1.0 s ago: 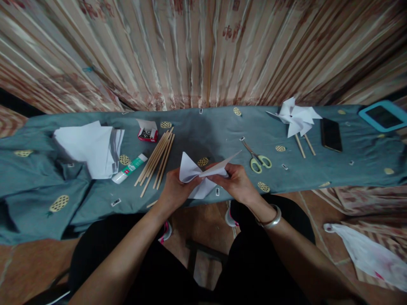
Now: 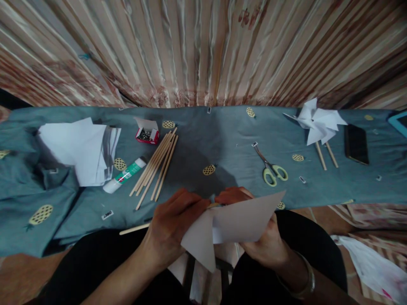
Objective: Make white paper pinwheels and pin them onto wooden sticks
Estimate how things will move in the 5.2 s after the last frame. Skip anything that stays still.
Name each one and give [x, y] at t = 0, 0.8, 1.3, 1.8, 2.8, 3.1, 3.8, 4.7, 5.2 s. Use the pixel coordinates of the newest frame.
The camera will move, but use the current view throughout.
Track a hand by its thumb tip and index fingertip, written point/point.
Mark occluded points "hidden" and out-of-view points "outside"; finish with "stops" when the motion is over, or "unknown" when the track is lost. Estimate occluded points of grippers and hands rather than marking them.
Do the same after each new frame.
white paper pinwheel on wooden stick: [219, 222] [218, 222] [219, 221] [217, 206] [184, 157] [185, 155] [204, 138] [209, 139] [215, 141]
left hand: [207, 216]/[212, 207] [203, 216]/[209, 207] [201, 212]/[212, 206] [203, 204]/[207, 198] [188, 162]/[178, 159] [188, 162]/[180, 157] [206, 183]/[202, 172] [207, 188]/[207, 186] [211, 189]/[210, 187]
right hand: [222, 225]/[215, 201] [222, 217]/[211, 202] [220, 219]/[211, 205] [224, 206]/[210, 197] [198, 206]/[197, 179] [174, 220]/[174, 215] [190, 202]/[186, 202] [231, 187]/[229, 169] [222, 188]/[222, 184]

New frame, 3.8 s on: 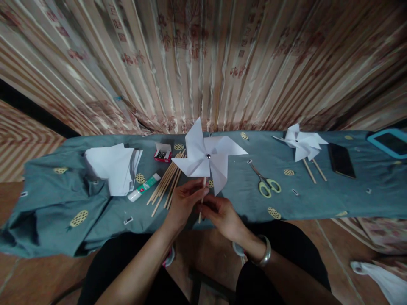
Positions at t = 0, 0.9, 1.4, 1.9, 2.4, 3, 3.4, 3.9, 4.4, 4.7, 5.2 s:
white paper pinwheel on wooden stick: [208, 157] [212, 157] [215, 158] [218, 161] [218, 160] [214, 159] [214, 160] [221, 165] stops
left hand: [210, 189]/[207, 182] [211, 194]/[211, 193] [214, 195]/[213, 194] [216, 198]/[214, 200] [214, 199]/[213, 195] [213, 196]/[212, 194] [213, 197]/[212, 198] [215, 202]/[213, 198] [214, 199]/[214, 198] [217, 198]/[215, 198] [216, 202]/[214, 198]
right hand: [197, 207]/[194, 208] [228, 191]/[227, 179] [221, 191]/[222, 190] [253, 167]/[255, 157] [246, 171]/[247, 162] [229, 185]/[229, 175] [228, 189]/[228, 191] [245, 175]/[244, 165] [233, 187]/[232, 182] [220, 199]/[220, 197] [240, 178]/[239, 166]

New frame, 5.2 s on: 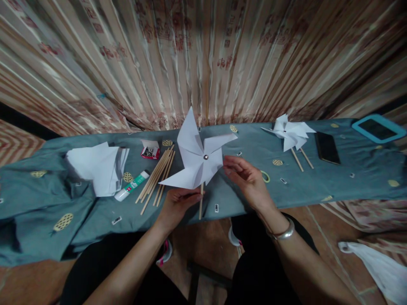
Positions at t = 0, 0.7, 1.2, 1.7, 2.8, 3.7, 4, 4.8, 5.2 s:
white paper pinwheel on wooden stick: [205, 158] [206, 158] [201, 157] [206, 160] [205, 159] [209, 162] [210, 164] [206, 161] [206, 159]
right hand: [225, 170]/[225, 159] [215, 181]/[215, 172] [210, 198]/[211, 203] [228, 176]/[230, 163] [218, 183]/[219, 173] [242, 166]/[244, 152] [234, 169]/[234, 158] [214, 185]/[213, 174] [220, 185]/[218, 184]

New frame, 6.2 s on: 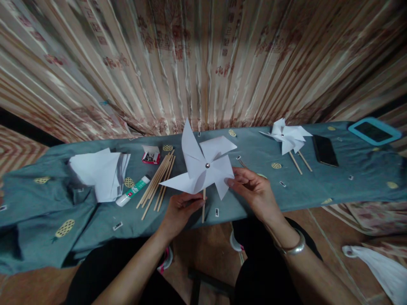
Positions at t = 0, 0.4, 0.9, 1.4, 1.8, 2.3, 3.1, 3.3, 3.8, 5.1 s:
white paper pinwheel on wooden stick: [207, 166] [207, 166] [201, 163] [190, 157] [199, 143] [274, 129] [281, 135] [278, 136] stops
left hand: [205, 202]/[206, 199] [205, 202]/[206, 202] [206, 201]/[208, 200] [202, 198]/[203, 194] [204, 197]/[203, 185] [205, 200]/[205, 190] [205, 201]/[205, 191] [206, 203]/[206, 193] [198, 208]/[199, 199] [175, 223]/[180, 224]
right hand: [225, 184]/[225, 173] [216, 191]/[214, 183] [207, 206]/[207, 193] [204, 215]/[203, 215] [214, 202]/[213, 204] [285, 179]/[283, 178] [293, 168]/[292, 168] [289, 168]/[290, 168] [290, 168]/[294, 166] [116, 157]/[118, 161]

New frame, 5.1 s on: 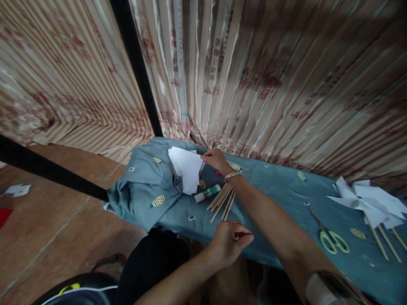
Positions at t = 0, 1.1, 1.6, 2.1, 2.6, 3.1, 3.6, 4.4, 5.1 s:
square white paper sheet: [187, 166] [303, 227] [297, 237] [295, 225] [288, 219] [283, 219] [283, 219] [283, 219] [286, 224]
left hand: [252, 238]/[256, 242] [278, 249]/[285, 221] [273, 246]/[282, 245] [273, 235]/[271, 224] [271, 240]/[284, 232] [275, 263]/[281, 237] [275, 262]/[280, 235] [274, 262]/[278, 234] [266, 254]/[273, 234]
right hand: [202, 157]/[202, 161] [322, 245]/[317, 250] [321, 250]/[314, 245] [299, 238]/[291, 235] [292, 231]/[288, 225] [292, 228]/[288, 222] [291, 227]/[287, 221] [290, 226]/[288, 217] [317, 251]/[318, 232]

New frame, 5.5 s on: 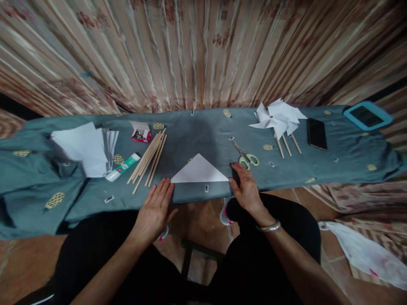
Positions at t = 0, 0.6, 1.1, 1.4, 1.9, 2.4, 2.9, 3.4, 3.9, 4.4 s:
square white paper sheet: [199, 171] [198, 173] [210, 171] [204, 171] [205, 178] [203, 177] stops
left hand: [176, 204]/[176, 184] [177, 201]/[172, 181] [204, 196]/[217, 183] [195, 189]/[202, 188] [191, 193]/[199, 189] [190, 185]/[193, 184] [206, 200]/[214, 186] [206, 201]/[210, 182] stops
right hand: [231, 178]/[230, 165] [218, 177]/[218, 177] [218, 194]/[213, 193] [219, 194]/[209, 186] [220, 192]/[210, 186] [219, 180]/[217, 184] [216, 175]/[217, 179] [215, 172]/[216, 175] stops

